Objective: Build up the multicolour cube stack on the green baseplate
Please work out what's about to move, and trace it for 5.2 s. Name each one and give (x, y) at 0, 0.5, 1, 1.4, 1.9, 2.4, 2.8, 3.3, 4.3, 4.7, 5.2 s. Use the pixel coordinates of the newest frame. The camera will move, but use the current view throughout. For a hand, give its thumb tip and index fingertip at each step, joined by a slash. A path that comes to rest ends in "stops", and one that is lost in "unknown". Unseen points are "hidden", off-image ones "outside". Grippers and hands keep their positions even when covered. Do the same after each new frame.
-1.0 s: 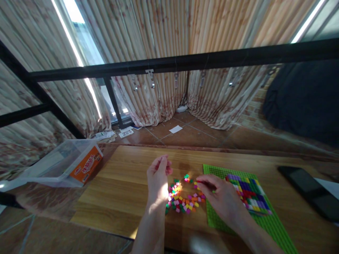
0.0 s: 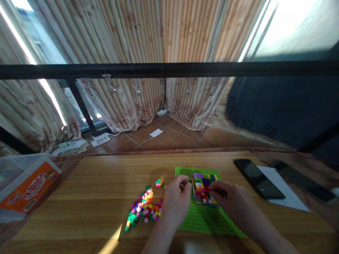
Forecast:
small red cube: hidden hidden hidden hidden hidden hidden hidden hidden (148, 211) (165, 205) (221, 185)
left hand: (190, 184)/(192, 181) (191, 185)/(194, 182) (193, 185)/(196, 183) (199, 194)/(200, 186) (180, 178)/(180, 173) (140, 169)/(141, 166) (136, 172)/(138, 167) (136, 172)/(138, 168) (140, 172)/(141, 168) (145, 171)/(147, 167) (181, 182)/(184, 177)
right hand: (212, 192)/(207, 193) (213, 189)/(211, 191) (211, 188)/(211, 193) (210, 188)/(210, 193) (206, 184)/(204, 186) (153, 217)/(150, 220) (161, 206)/(158, 212) (161, 205)/(158, 211) (151, 211)/(148, 216) (164, 208)/(161, 206) (224, 187)/(218, 185)

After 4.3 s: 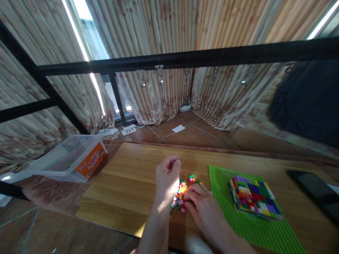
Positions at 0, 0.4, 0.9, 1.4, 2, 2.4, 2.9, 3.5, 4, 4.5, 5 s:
small red cube: (184, 200) (213, 199) (281, 194) (261, 196) (263, 195) (262, 195) (261, 195) (262, 194) hidden hidden hidden
left hand: (180, 161)/(180, 158) (186, 161)/(185, 158) (224, 180)/(226, 176) (231, 183)/(233, 179) (232, 184)/(234, 182) (230, 185)/(233, 183) (237, 189)/(240, 187) (243, 195)/(244, 192) (217, 170)/(217, 168) (181, 159)/(181, 157) (178, 160)/(179, 159)
right hand: (187, 201)/(185, 205) (213, 202)/(208, 199) (286, 196)/(275, 193) (267, 199)/(260, 200) (271, 198)/(264, 198) (266, 196)/(263, 198) (264, 195)/(262, 196) (265, 194)/(262, 196) (268, 186)/(263, 188) (193, 208)/(185, 211) (185, 209)/(181, 211)

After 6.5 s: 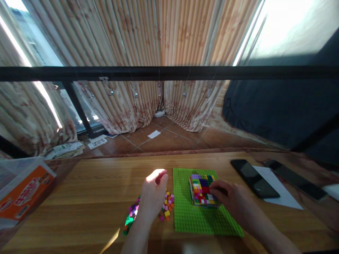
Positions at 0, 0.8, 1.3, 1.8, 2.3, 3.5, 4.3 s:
pile of loose multicolour cubes: (163, 207) (163, 207) (163, 207) (163, 207) (163, 207) (154, 204) (173, 201)
left hand: (167, 176)/(168, 173) (164, 176)/(166, 174) (164, 176)/(167, 175) (164, 177)/(167, 174) (157, 174)/(158, 171) (136, 200)/(135, 189) (170, 194)/(169, 182)
right hand: (211, 189)/(209, 194) (214, 190)/(212, 194) (213, 189)/(212, 193) (213, 189)/(212, 193) (216, 182)/(215, 184) (174, 202)/(165, 186) (190, 206)/(183, 188)

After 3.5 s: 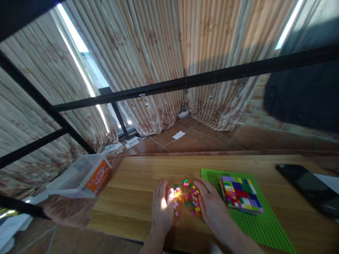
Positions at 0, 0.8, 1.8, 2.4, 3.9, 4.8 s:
pile of loose multicolour cubes: (185, 198) (203, 198) (219, 209) (210, 206) stops
small building cube: hidden hidden hidden hidden (314, 189) (278, 190)
left hand: (169, 191)/(167, 182) (200, 191)/(198, 181) (210, 193)/(204, 180) (187, 192)/(185, 181) (194, 198)/(194, 188) (193, 197)/(192, 187)
right hand: (205, 199)/(194, 183) (221, 206)/(214, 188) (235, 209)/(222, 192) (234, 215)/(219, 199) (319, 194)/(303, 188) (286, 193)/(273, 189)

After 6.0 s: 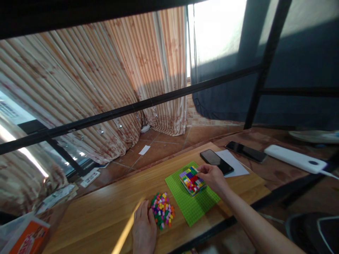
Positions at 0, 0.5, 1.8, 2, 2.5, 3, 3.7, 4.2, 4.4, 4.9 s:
small building cube: hidden hidden (173, 197) (192, 176) (199, 174) (198, 175) (198, 173) (198, 174) (198, 174) hidden
right hand: (198, 173)/(196, 172) (186, 186)/(183, 188) (179, 199)/(171, 201) (194, 178)/(190, 178) (201, 174)/(200, 176) (200, 174)/(198, 175) (200, 173)/(197, 173) (198, 173)/(197, 170) (198, 173)/(197, 170) (204, 171)/(201, 171)

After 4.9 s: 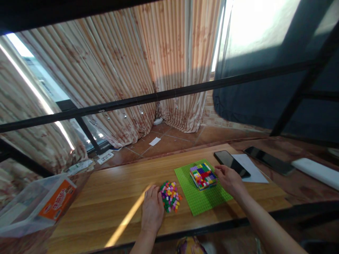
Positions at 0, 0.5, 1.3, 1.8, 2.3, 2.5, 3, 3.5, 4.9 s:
small building cube: hidden hidden hidden hidden hidden hidden (176, 187) (182, 184) (211, 171)
right hand: (217, 169)/(214, 169) (214, 174)/(213, 179) (175, 211)/(171, 215) (175, 207)/(172, 212) (179, 191)/(179, 196) (179, 189)/(179, 193) (177, 187)/(175, 190) (183, 185)/(182, 189) (211, 172)/(208, 171)

